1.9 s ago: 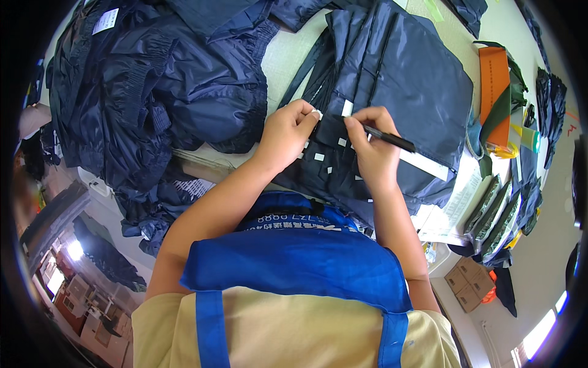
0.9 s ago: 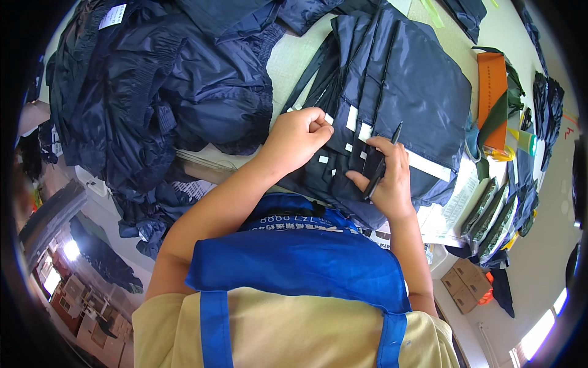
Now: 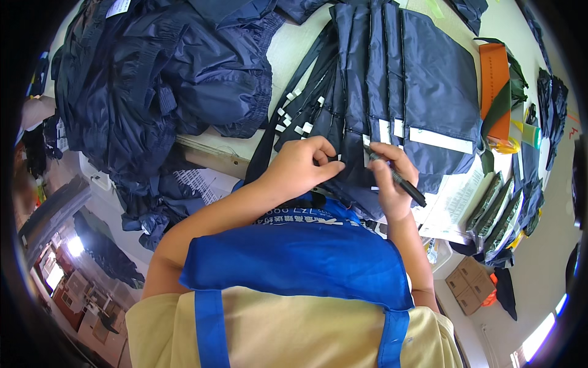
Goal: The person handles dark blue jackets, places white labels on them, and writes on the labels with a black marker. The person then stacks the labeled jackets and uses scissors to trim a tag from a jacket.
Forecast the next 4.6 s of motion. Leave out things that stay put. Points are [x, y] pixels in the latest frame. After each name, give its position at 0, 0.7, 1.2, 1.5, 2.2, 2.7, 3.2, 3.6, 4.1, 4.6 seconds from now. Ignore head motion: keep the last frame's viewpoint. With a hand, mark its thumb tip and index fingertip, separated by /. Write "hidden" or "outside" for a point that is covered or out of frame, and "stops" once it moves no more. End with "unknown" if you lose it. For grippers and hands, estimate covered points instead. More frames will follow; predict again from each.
black marker pen: [398, 178] [390, 179] [404, 160] [419, 170] [400, 180] [400, 175] [365, 155] [377, 144] [359, 143] [381, 135]
left hand: [334, 161]/[332, 155] [334, 157]/[335, 158] [341, 154]/[345, 144] [349, 175]/[357, 165] [359, 163]/[354, 168] [333, 157]/[327, 152] [319, 143]/[318, 147] [330, 168]/[327, 162] [310, 135]/[309, 136] [323, 144]/[316, 140]
right hand: [373, 161]/[374, 151] [363, 159]/[369, 155] [386, 141]/[387, 132] [388, 155]/[389, 145] [373, 167]/[379, 167] [367, 158]/[379, 157] [338, 148]/[343, 146] [353, 135]/[355, 128] [328, 138]/[334, 135] [357, 114]/[356, 104]

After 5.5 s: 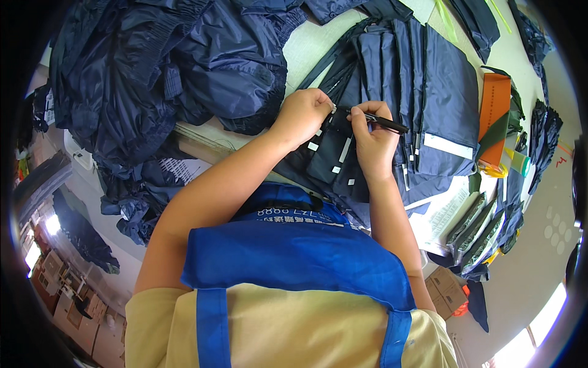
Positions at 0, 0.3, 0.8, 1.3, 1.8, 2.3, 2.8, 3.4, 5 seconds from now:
black marker pen: [378, 121] [376, 120] [370, 144] [360, 146] [356, 159] [377, 153] [380, 150] [385, 151] [397, 173]
stack of dark blue jackets with white labels: [393, 110] [393, 110] [392, 112] [392, 113] [391, 114] [391, 114] [394, 113] [393, 111] [403, 118]
left hand: [332, 104]/[331, 109] [331, 105]/[330, 111] [315, 130]/[310, 132] [313, 130]/[309, 132] [311, 142]/[308, 146] [332, 170]/[330, 159] [333, 126]/[331, 117] [360, 198]/[360, 181] [351, 168]/[347, 166]
right hand: [353, 110]/[357, 112] [351, 109]/[356, 112] [340, 135]/[347, 135] [335, 139]/[343, 138] [331, 152]/[338, 151] [360, 136]/[359, 124] [361, 135]/[361, 122] [372, 145]/[356, 120] [376, 157]/[385, 156]

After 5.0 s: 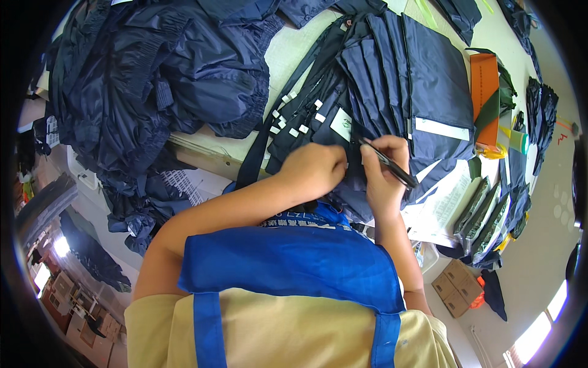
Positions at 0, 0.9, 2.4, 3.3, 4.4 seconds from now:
black marker pen: [386, 161] [366, 139] [363, 122] [357, 130] [366, 140]
left hand: [341, 162]/[337, 161] [313, 119]/[309, 120] [314, 109]/[312, 113] [301, 131]/[299, 131] [317, 141]/[310, 133]
right hand: [363, 148]/[372, 145] [352, 128]/[353, 129] [342, 115]/[347, 116] [342, 111]/[340, 95] [343, 133]/[347, 131]

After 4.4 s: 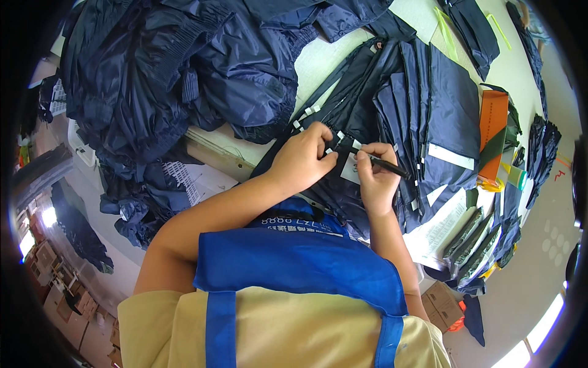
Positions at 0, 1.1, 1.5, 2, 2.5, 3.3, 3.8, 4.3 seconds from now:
black marker pen: [380, 162] [387, 145] [383, 152] [376, 152] [380, 175] [369, 177] [401, 168] [403, 131]
left hand: [334, 156]/[329, 148] [354, 202]/[366, 192] [335, 140]/[334, 134] [334, 132]/[332, 132] [331, 167]/[326, 165] [328, 165]/[327, 168] [340, 187]/[343, 176] [352, 209]/[361, 203]
right hand: [360, 153]/[364, 151] [369, 140]/[364, 128] [365, 143]/[370, 144] [359, 143]/[365, 143] [362, 165]/[368, 168] [352, 171]/[360, 173] [388, 158]/[389, 159] [404, 126]/[385, 109]

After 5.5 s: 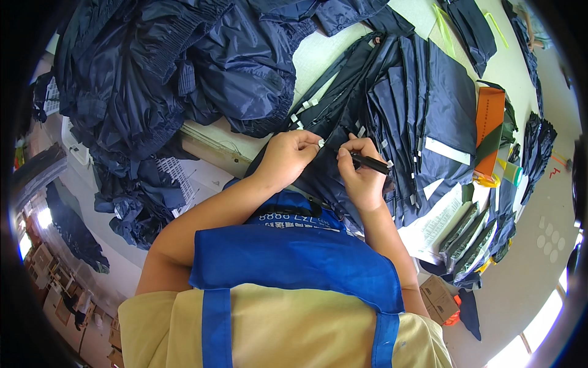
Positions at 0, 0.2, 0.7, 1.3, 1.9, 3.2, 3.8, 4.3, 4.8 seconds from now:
black marker pen: [362, 159] [372, 160] [361, 159] [363, 145] [360, 167] [400, 149] [371, 139] [340, 146] [343, 145]
left hand: [315, 147]/[320, 142] [316, 147]/[320, 144] [315, 144]/[318, 148] [346, 203]/[354, 189] [318, 149]/[315, 148] [345, 176]/[352, 149] [298, 142]/[301, 126] [298, 133]/[296, 132] [308, 155]/[300, 140]
right hand: [340, 150]/[346, 149] [346, 148]/[351, 148] [338, 151]/[344, 150] [351, 141]/[337, 127] [337, 157]/[346, 158] [405, 145]/[394, 132] [344, 131]/[342, 124] [318, 141]/[325, 139] [330, 130]/[331, 120]

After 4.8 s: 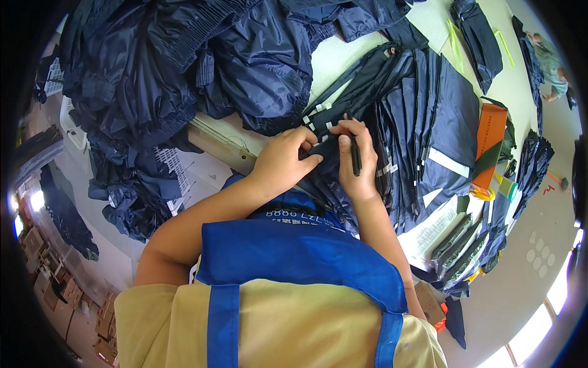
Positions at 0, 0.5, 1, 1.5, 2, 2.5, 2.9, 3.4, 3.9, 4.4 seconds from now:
black marker pen: [354, 150] [358, 156] [358, 155] [365, 143] [349, 177] [365, 167] [358, 148] [361, 150] [341, 156] [351, 156]
left hand: [317, 157]/[311, 142] [308, 149]/[309, 133] [311, 153]/[316, 138] [342, 214]/[350, 201] [313, 161]/[310, 163] [314, 157]/[314, 151] [317, 156]/[326, 138] [312, 151]/[315, 133] [305, 138]/[302, 137] [304, 141]/[303, 136]
right hand: [343, 135]/[344, 125] [335, 147]/[334, 141] [338, 142]/[337, 136] [347, 141]/[345, 133] [329, 168]/[337, 170] [343, 152]/[352, 151] [346, 138]/[347, 136] [343, 140]/[345, 138] [327, 150]/[329, 147] [335, 147]/[337, 145]

